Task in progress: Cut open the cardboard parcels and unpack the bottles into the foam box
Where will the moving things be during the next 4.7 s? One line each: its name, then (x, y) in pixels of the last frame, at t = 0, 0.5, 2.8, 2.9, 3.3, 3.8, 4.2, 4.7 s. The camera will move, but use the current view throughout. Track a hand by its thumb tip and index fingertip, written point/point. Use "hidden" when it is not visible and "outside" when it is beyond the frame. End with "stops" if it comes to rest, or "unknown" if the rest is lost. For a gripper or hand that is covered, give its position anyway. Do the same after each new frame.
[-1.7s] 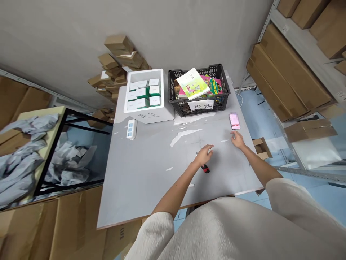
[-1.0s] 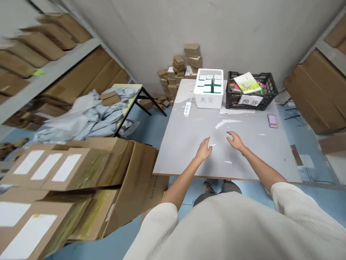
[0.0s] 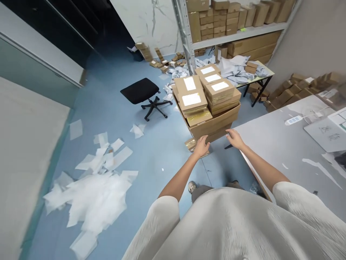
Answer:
oblong cardboard parcel with white label and yellow tape: (202, 151) (202, 151) (203, 157) (205, 157) (211, 155) (246, 158) (271, 163) (279, 158)
left hand: (209, 142)/(209, 135) (183, 157)/(185, 151) (199, 167)/(200, 162) (199, 167)/(200, 161) (201, 165)/(203, 155) (231, 165)/(235, 156) (255, 168)/(259, 160) (265, 161)/(268, 152)
right hand: (227, 135)/(225, 131) (202, 150)/(201, 147) (210, 164)/(212, 162) (211, 165)/(213, 162) (219, 166)/(222, 163) (252, 172)/(254, 169) (276, 178)/(277, 176) (280, 172)/(282, 171)

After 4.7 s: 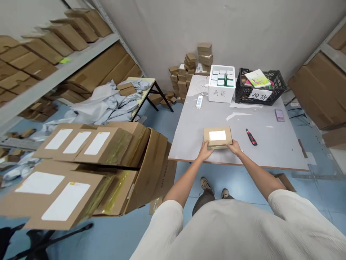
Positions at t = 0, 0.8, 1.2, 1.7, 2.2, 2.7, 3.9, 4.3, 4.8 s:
squarish cardboard parcel with white label: (156, 205) (156, 205) (156, 205) (156, 205) (156, 205) (156, 203) outside (160, 241) (188, 184)
left hand: (214, 150)/(210, 141) (202, 159)/(197, 150) (177, 196)/(169, 188) outside/(137, 251) (157, 234)/(149, 232) (164, 205)/(152, 205) outside (151, 244)/(145, 218) (178, 174)/(175, 161)
right hand: (227, 145)/(228, 142) (209, 148)/(210, 140) (182, 179)/(181, 170) (155, 234)/(152, 225) (162, 219)/(159, 215) (164, 204)/(160, 202) outside/(129, 237) (163, 231)/(154, 206) (190, 170)/(188, 156)

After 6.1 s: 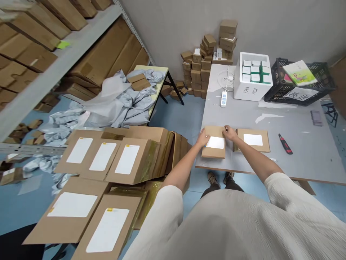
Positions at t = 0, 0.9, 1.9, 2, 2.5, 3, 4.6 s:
oblong cardboard parcel with white label and yellow tape: (252, 141) (250, 139) (245, 141) (244, 141) (235, 139) (235, 128) (252, 122)
squarish cardboard parcel with white label: (214, 142) (213, 140) (214, 140) (214, 141) (213, 138) (214, 126) (215, 118)
left hand: (209, 136)/(208, 128) (249, 148)/(250, 140) (226, 143)/(224, 136) (223, 145)/(219, 138) (218, 154)/(220, 139) (218, 142)/(221, 129) (251, 141)/(250, 129)
right hand: (223, 130)/(224, 127) (256, 134)/(254, 129) (251, 144)/(254, 142) (249, 145)/(253, 143) (241, 144)/(243, 144) (241, 133)/(243, 134) (256, 131)/(254, 129)

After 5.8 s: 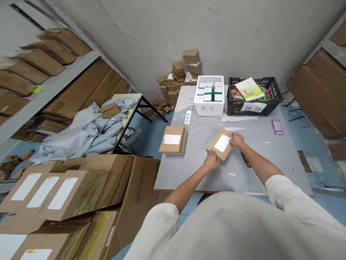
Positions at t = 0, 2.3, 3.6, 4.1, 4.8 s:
oblong cardboard parcel with white label and yellow tape: (221, 145) (221, 149) (221, 153) (221, 154) (222, 146)
right hand: (230, 140)/(231, 135) (234, 147)/(233, 143) unknown

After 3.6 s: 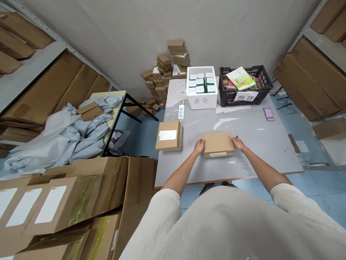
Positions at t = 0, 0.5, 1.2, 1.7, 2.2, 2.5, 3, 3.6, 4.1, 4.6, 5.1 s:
oblong cardboard parcel with white label and yellow tape: (218, 144) (219, 144) (218, 137) (218, 135) (207, 133) (203, 133) (220, 134) (212, 133) (209, 136) (214, 137) (217, 139)
left hand: (204, 138)/(205, 141) (205, 133)/(203, 133) (208, 140)/(204, 134) (224, 141)/(225, 135) (215, 134)/(211, 126) (200, 133)/(202, 126) (210, 135)/(212, 129) (222, 137)/(218, 132) (203, 134)/(201, 130) (200, 139)/(203, 137) (204, 142)/(204, 138)

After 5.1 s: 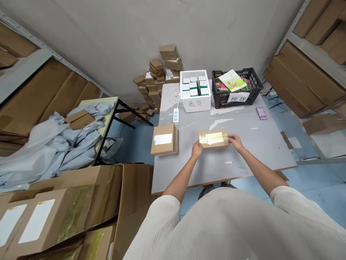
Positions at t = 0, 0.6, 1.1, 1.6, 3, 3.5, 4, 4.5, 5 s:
red and black utility knife: (239, 145) (239, 145) (235, 142) (241, 136) (209, 138) (209, 138) (209, 137) (216, 137) (225, 135)
left hand: (200, 143)/(201, 139) (211, 145)/(212, 139) (211, 146)/(211, 140) (210, 146)/(211, 141) (205, 152)/(209, 143) (206, 152)/(209, 143) (206, 152)/(208, 142) (204, 149)/(208, 143) (204, 149)/(207, 143)
right hand: (228, 138)/(228, 137) (240, 140)/(240, 139) (235, 148)/(238, 144) (241, 138)/(241, 139) (212, 138)/(212, 138) (212, 139)/(212, 139) (212, 139)/(213, 138) (221, 136)/(220, 138) (228, 135)/(228, 137)

